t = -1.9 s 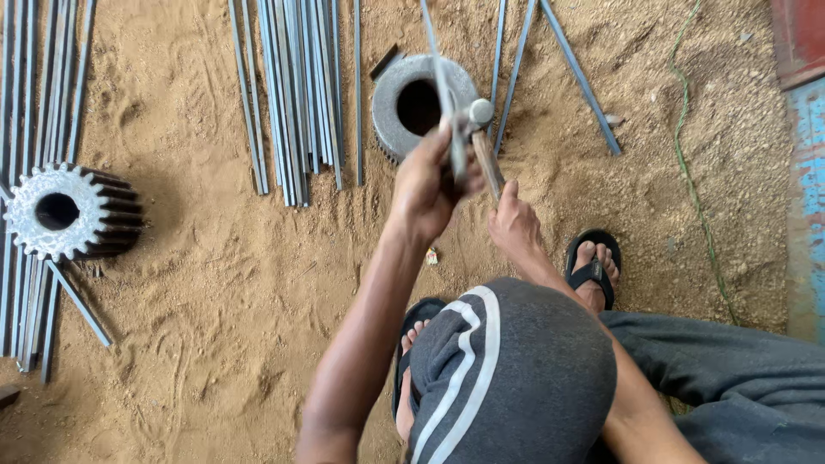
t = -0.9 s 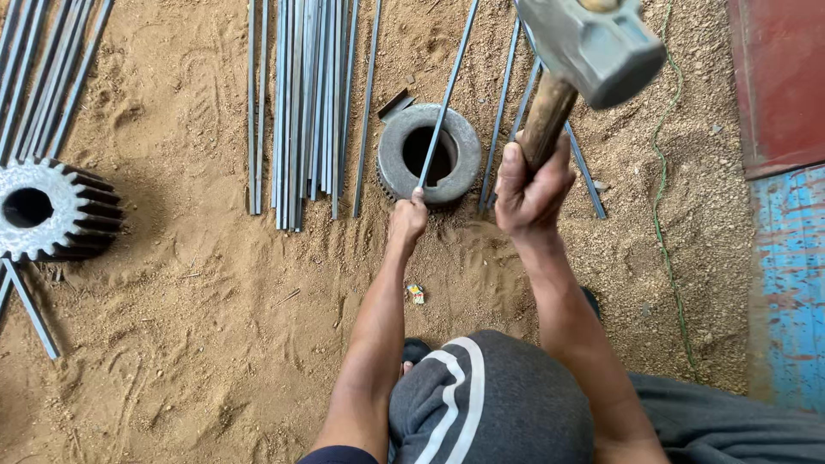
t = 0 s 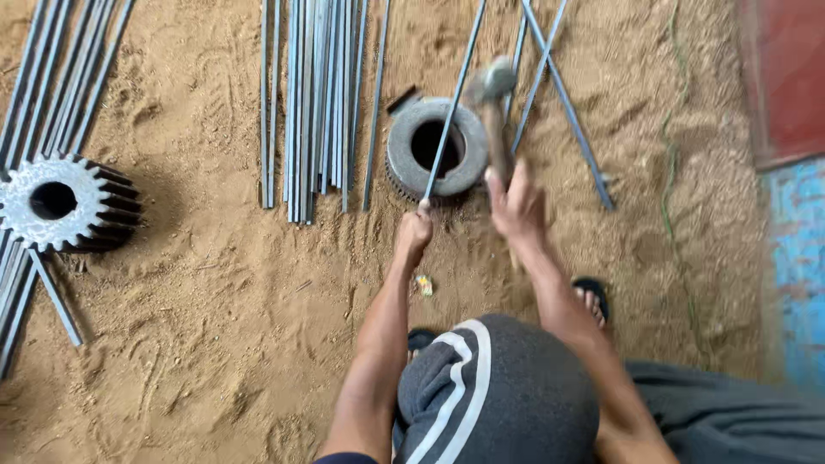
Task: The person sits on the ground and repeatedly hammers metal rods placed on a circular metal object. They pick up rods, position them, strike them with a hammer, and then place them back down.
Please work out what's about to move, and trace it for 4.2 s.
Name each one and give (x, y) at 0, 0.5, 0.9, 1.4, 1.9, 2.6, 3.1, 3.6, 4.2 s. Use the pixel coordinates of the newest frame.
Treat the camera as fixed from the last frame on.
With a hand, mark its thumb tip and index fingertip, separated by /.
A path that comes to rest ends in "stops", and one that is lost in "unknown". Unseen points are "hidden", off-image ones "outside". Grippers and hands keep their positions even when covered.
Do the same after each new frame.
wooden-handled hammer: (498, 139) (481, 190) (485, 190) (493, 213) (493, 212) (493, 209) (493, 206) (485, 187) (488, 180)
long thin metal rod: (455, 98) (452, 92) (454, 127) (498, 84) (496, 84) (491, 83) (487, 83) (445, 96) (443, 137)
left hand: (422, 206)/(427, 231) (422, 211)/(431, 238) (443, 187)/(466, 194) (506, 119)/(531, 120) (500, 129)/(525, 120) (494, 120)/(521, 118) (491, 112)/(520, 110) (441, 198)/(456, 203) (408, 256)/(413, 274)
right hand: (492, 173)/(497, 182) (480, 210)/(492, 212) (487, 219)/(495, 219) (485, 219)/(501, 213) (486, 218)/(499, 216) (484, 217)/(498, 218) (486, 217)/(497, 219) (485, 217)/(494, 218) (489, 209)/(498, 212)

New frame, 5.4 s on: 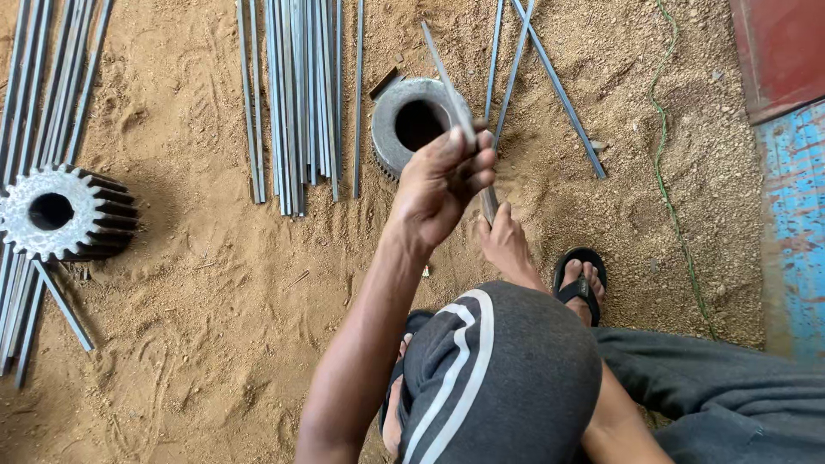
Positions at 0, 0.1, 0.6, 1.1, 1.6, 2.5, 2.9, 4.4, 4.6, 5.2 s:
wooden-handled hammer: (489, 200) (489, 199) (489, 202) (486, 186) (504, 236) (505, 233) (506, 222) (477, 110) (468, 133) (473, 88)
long thin metal rod: (447, 81) (451, 70) (455, 65) (425, 123) (431, 142) (445, 209) (430, 129) (414, 160) (413, 174) (407, 176)
left hand: (456, 129)/(479, 127) (464, 111)/(488, 107) (473, 101)/(497, 99) (424, 238)/(441, 237) (440, 247)/(462, 258) (390, 310)/(392, 319) (395, 208)/(396, 221) (389, 249)/(397, 262) (384, 257)/(391, 258) (384, 267)/(388, 281)
right hand: (485, 218)/(499, 209) (484, 218)/(498, 212) (482, 215)/(501, 205) (481, 216)/(489, 213) (432, 205)/(443, 186) (484, 233)/(499, 211) (513, 269)/(525, 255) (472, 150)/(480, 150) (474, 167)/(486, 168) (477, 137)/(489, 138)

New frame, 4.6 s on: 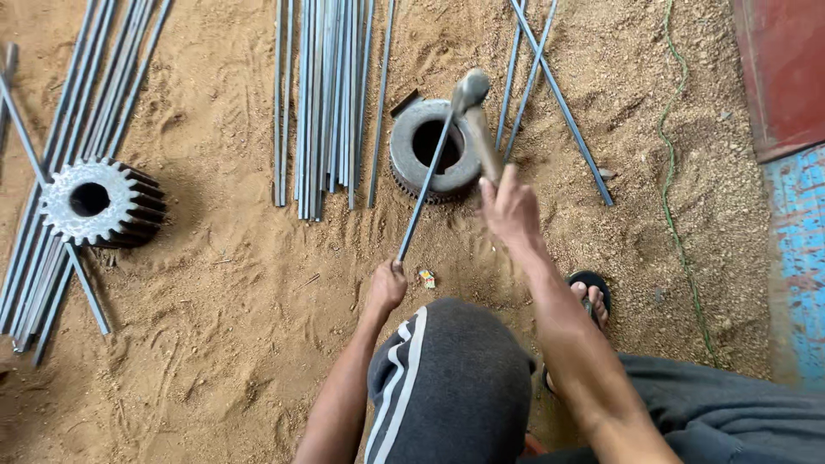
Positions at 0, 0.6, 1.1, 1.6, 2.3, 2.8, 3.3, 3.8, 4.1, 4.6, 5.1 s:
wooden-handled hammer: (482, 142) (489, 100) (477, 174) (471, 180) (486, 204) (485, 203) (476, 180) (479, 178) (514, 76) (496, 78) (489, 96)
long thin metal rod: (427, 180) (421, 182) (422, 181) (437, 130) (471, 65) (472, 69) (440, 118) (445, 98) (443, 105) (434, 111) (433, 150)
left hand: (394, 258)/(401, 260) (394, 268)/(397, 282) (397, 264)/(406, 275) (421, 248)/(431, 254) (474, 101)/(501, 103) (475, 98)/(501, 98) (431, 200)/(439, 200) (416, 190)/(420, 206) (418, 192)/(420, 210) (406, 200)/(410, 219) (401, 246)/(405, 260)
right hand: (486, 174)/(497, 176) (491, 145)/(502, 148) (484, 211)/(502, 198) (478, 214)/(492, 213) (480, 211)/(496, 207) (480, 212)/(495, 211) (482, 215)/(494, 211) (479, 202)/(485, 207) (498, 109)/(501, 109) (493, 117)/(500, 129) (486, 137)/(494, 145)

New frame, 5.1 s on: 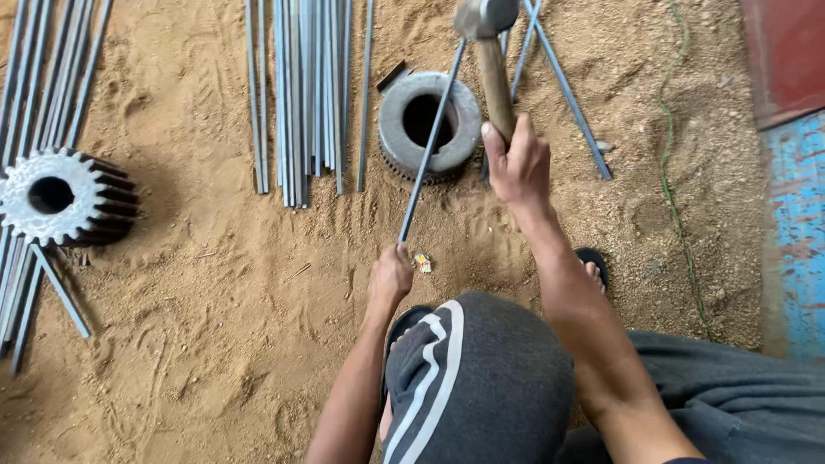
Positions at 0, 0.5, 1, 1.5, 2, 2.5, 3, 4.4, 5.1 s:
wooden-handled hammer: (495, 84) (487, 99) (480, 165) (474, 176) (489, 221) (483, 207) (477, 193) (497, 75) (476, 172)
long thin metal rod: (433, 139) (415, 172) (414, 186) (443, 139) (481, 72) (494, 72) (446, 116) (443, 76) (438, 119)
left hand: (402, 242)/(406, 255) (384, 293)/(384, 306) (380, 307)/(382, 321) (425, 277)/(431, 273) (489, 109)/(507, 118) (501, 98)/(526, 102) (430, 206)/(443, 207) (419, 164)/(423, 187) (423, 220)/(437, 224)
right hand: (493, 129)/(500, 136) (487, 143)/(496, 151) (480, 196)/(489, 200) (479, 207)/(492, 210) (478, 221)/(492, 212) (474, 222)/(489, 205) (480, 218)/(490, 221) (485, 114)/(493, 115) (481, 204)/(493, 205)

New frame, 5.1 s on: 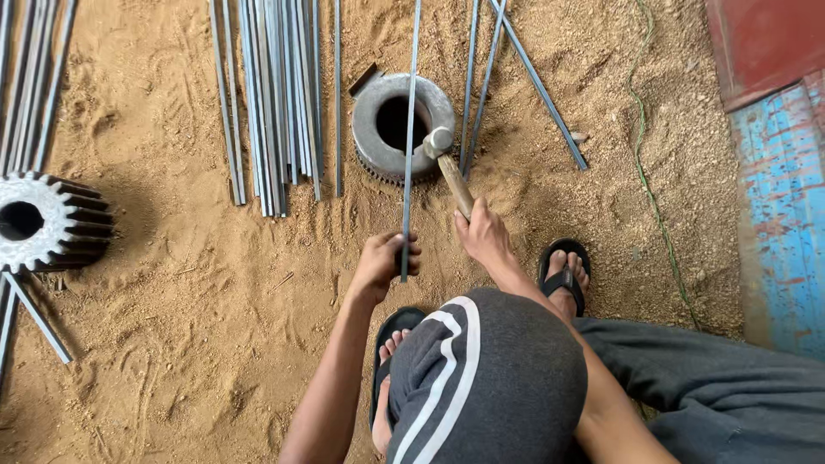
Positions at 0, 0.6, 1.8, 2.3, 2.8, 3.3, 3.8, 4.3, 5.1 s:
wooden-handled hammer: (454, 180) hidden (471, 207) (456, 181) (479, 83) (466, 99) (458, 107) (461, 169) (469, 169)
long thin metal rod: (411, 131) (436, 86) (441, 88) (410, 105) (418, 97) (415, 132) (397, 180) (398, 179) (445, 107)
left hand: (402, 233)/(417, 237) (451, 126)/(474, 124) (448, 124)/(473, 113) (397, 209)/(407, 215) (392, 208)/(401, 216) (388, 248)/(396, 254) (372, 308)/(377, 311) (373, 316)/(379, 322) (459, 142)/(489, 141)
right hand: (460, 212)/(473, 213) (460, 220)/(475, 207) (460, 212)/(476, 208) (463, 214)/(474, 213) (465, 132)/(472, 129) (471, 144)/(482, 150) (466, 156)/(476, 159) (466, 209)/(477, 208) (470, 213)/(480, 192)

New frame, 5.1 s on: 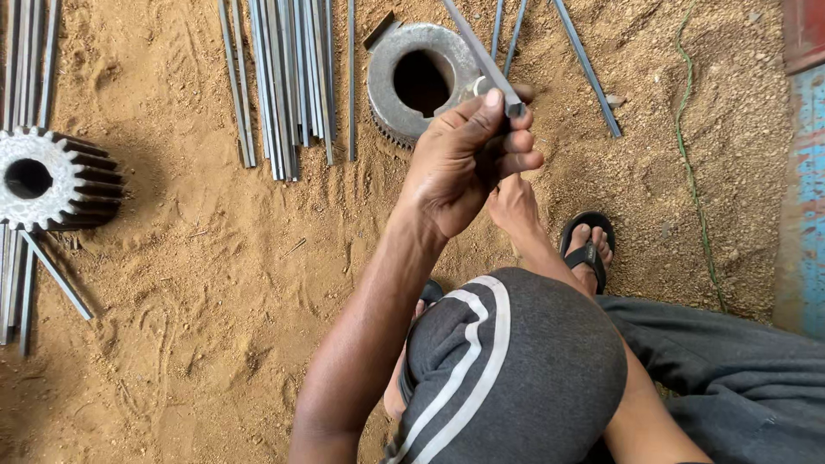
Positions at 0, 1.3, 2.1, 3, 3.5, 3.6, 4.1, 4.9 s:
wooden-handled hammer: (490, 129) (492, 142) (485, 133) (484, 147) (490, 162) (490, 165) (491, 167) (471, 134)
long thin metal rod: (477, 49) (439, 97) (436, 57) (437, 71) (465, 28) (470, 23) (471, 25) (429, 50)
left hand: (491, 93)/(526, 93) (423, 189)/(441, 193) (394, 184)/(398, 186) (415, 208)/(422, 214) (465, 62)/(503, 68) (476, 61)/(512, 60) (481, 57)/(516, 59) (400, 173)/(406, 176)
right hand: (488, 178)/(501, 156) (493, 180)/(507, 180) (487, 168)/(498, 172) (486, 183)/(497, 182) (485, 187)/(501, 185) (483, 186)/(501, 185) (483, 187)/(500, 185) (473, 171)/(488, 174)

